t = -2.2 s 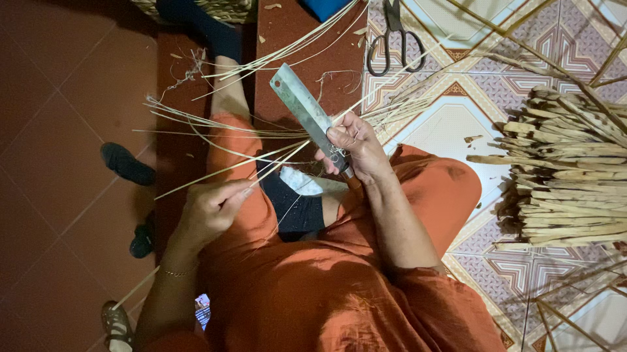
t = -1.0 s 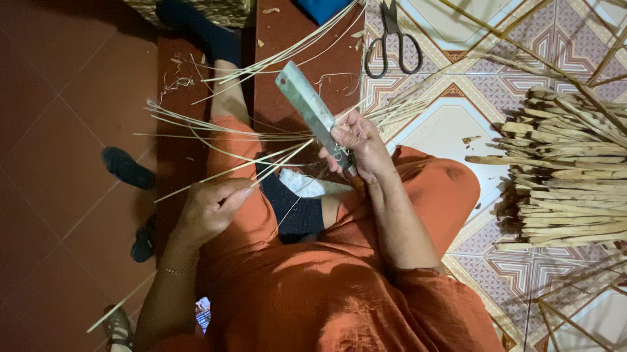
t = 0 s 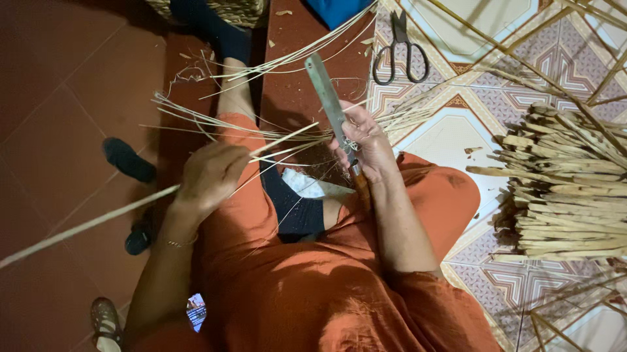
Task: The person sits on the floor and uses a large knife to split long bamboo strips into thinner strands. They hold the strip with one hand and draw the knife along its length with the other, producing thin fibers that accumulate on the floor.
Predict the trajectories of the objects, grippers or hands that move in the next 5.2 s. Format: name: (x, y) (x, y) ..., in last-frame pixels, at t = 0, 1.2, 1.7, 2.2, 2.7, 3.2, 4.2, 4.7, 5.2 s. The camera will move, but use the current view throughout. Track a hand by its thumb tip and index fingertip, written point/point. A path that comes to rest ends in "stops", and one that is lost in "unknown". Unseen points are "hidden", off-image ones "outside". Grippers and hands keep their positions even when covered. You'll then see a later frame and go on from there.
large knife with wooden handle: (341, 132) (356, 123) (292, 159) (309, 145) (305, 148) (323, 139) (412, 114) (429, 102) (443, 92)
long thin bamboo strip: (157, 196) (95, 93) (319, 128) (324, 132) (327, 128) (288, 164) (227, 131) (274, 34) hidden
left hand: (249, 154)/(252, 150) (186, 155)/(175, 143) (287, 170)/(293, 168) (275, 191)/(280, 189) (275, 178)/(277, 170) (259, 188)/(265, 189) (236, 127)/(235, 122) (308, 11)/(311, 4) (308, 51)/(310, 41)
right hand: (343, 125)/(334, 103) (360, 118)/(351, 86) (300, 158)/(297, 150) (318, 145)/(317, 142) (311, 148)/(313, 142) (330, 137)/(332, 132) (428, 98)/(420, 89) (444, 88)/(438, 75) (461, 81)/(455, 71)

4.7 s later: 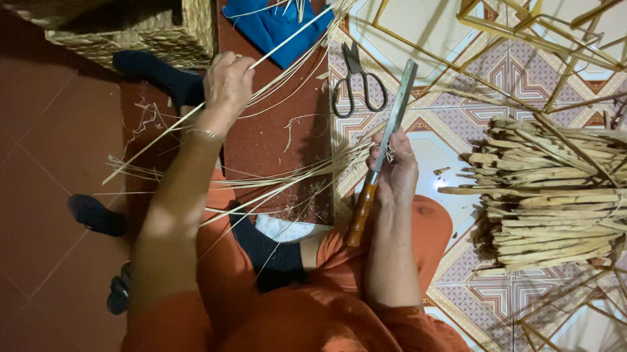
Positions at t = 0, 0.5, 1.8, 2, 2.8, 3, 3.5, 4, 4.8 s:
large knife with wooden handle: (384, 149) (395, 140) (284, 192) (254, 211) (239, 234) (243, 229) (240, 230) (242, 224) (277, 188)
long thin bamboo strip: hidden hidden (314, 117) (327, 122) (324, 133) (319, 135) (308, 148) (302, 147) (289, 176)
left hand: (251, 68)/(253, 60) (257, 107)/(258, 96) (229, 211)/(232, 207) (240, 214)/(242, 211) (229, 235)/(232, 230) (224, 247)/(228, 242) (209, 269)/(217, 262) (198, 286)/(203, 280) (158, 301)/(165, 292)
right hand: (395, 135)/(389, 121) (410, 130)/(404, 118) (289, 194)/(283, 178) (262, 211)/(256, 198) (245, 231)/(241, 221) (246, 230)/(243, 222) (250, 227)/(248, 219) (253, 223)/(253, 214) (287, 190)/(289, 183)

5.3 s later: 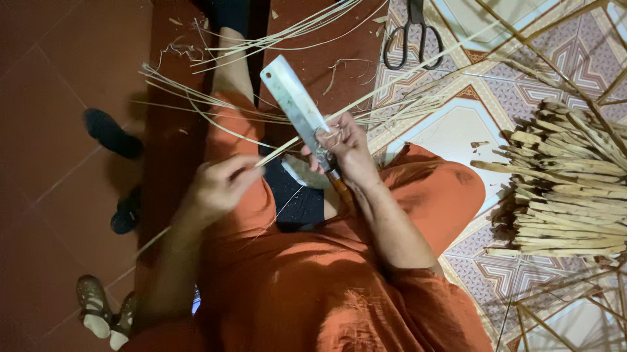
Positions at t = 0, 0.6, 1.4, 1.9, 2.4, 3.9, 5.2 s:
large knife with wooden handle: (312, 133) (318, 131) (340, 121) (382, 107) (344, 124) (290, 157) (333, 121)
long thin bamboo strip: (318, 127) (273, 159) (227, 185) (203, 192) (275, 130) (362, 89) (340, 118)
left hand: (253, 175)/(255, 166) (263, 167)/(268, 168) (216, 192)/(221, 192) (198, 197)/(202, 196) (255, 152)/(266, 153) (277, 162)/(283, 161) (224, 194)/(229, 186)
right hand: (319, 132)/(323, 127) (328, 131)/(329, 125) (348, 122)/(352, 118) (391, 103)/(396, 101) (353, 126)/(346, 112) (297, 153)/(294, 145) (343, 123)/(346, 115)

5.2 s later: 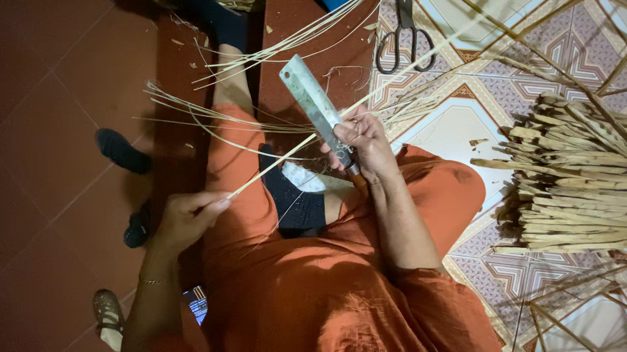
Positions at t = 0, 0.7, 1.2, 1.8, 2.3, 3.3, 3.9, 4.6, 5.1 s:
large knife with wooden handle: (326, 127) (314, 135) (309, 139) (332, 124) (314, 133) (325, 129) (297, 153) (312, 140) (349, 115)
long thin bamboo strip: (333, 123) (304, 138) (275, 163) (235, 188) (221, 191) (211, 215) (225, 198) (229, 196) (195, 219)
left hand: (224, 203)/(229, 195) (254, 173)/(261, 169) (276, 165)/(281, 164) (232, 190)/(235, 187) (266, 170)/(271, 165) (254, 186)/(260, 187) (272, 164)/(275, 159) (273, 171)/(276, 157) (246, 179)/(253, 170)
right hand: (336, 128)/(338, 120) (322, 133)/(323, 127) (317, 139)/(314, 132) (340, 124)/(341, 117) (323, 134)/(324, 127) (337, 133)/(339, 125) (308, 149)/(302, 139) (321, 143)/(317, 132) (362, 113)/(363, 109)

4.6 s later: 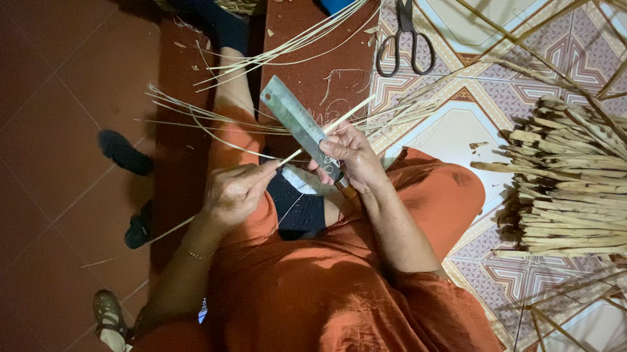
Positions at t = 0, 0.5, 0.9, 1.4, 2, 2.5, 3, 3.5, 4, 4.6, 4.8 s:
large knife with wooden handle: (312, 142) (349, 117) (377, 123) (357, 128) (351, 133) (308, 150) (282, 166) (301, 148) (314, 136) (289, 162) (296, 154)
long thin bamboo strip: (229, 198) (196, 220) (197, 205) (213, 134) (39, 144) (293, 139) (302, 144) (313, 144) (321, 138) (295, 164) (297, 159)
left hand: (273, 172)/(276, 159) (247, 181)/(254, 172) (246, 162)/(249, 157) (277, 160)/(276, 149) (159, 138)/(165, 123) (278, 165)/(284, 161) (273, 185)/(278, 188) (261, 209)/(267, 215) (255, 223)/(258, 228) (276, 179)/(283, 179) (270, 188)/(277, 191)
right hand: (320, 145)/(317, 134) (361, 115)/(362, 111) (382, 109)/(376, 88) (362, 116)/(355, 109) (350, 113)/(344, 94) (316, 148)/(304, 125) (296, 162)/(292, 158) (314, 149)/(315, 143) (326, 137)/(327, 131) (300, 158)/(299, 155) (309, 152)/(309, 146)

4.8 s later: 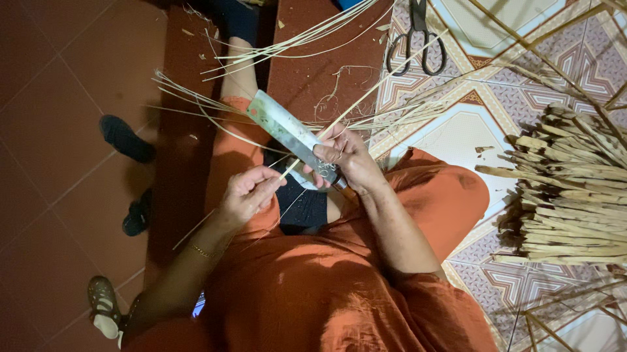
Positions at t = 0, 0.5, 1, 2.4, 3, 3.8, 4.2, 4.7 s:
large knife with wooden handle: (304, 150) (316, 139) (329, 130) (342, 123) (333, 134) (306, 148) (301, 152) (309, 148)
long thin bamboo strip: (304, 154) (283, 180) (269, 197) (215, 239) (249, 201) (254, 215) stops
left hand: (275, 183)/(281, 186) (265, 199)/(270, 202) (253, 209)/(259, 213) (263, 199)/(265, 200) (266, 176)/(276, 177) (281, 181)/(285, 174) (276, 180)/(280, 175) (273, 187)/(279, 181)
right hand: (317, 148)/(317, 142) (332, 139)/(332, 132) (343, 132)/(345, 127) (352, 126)/(356, 123) (341, 135)/(335, 121) (321, 148)/(322, 147) (316, 151)/(313, 147) (321, 144)/(321, 136)

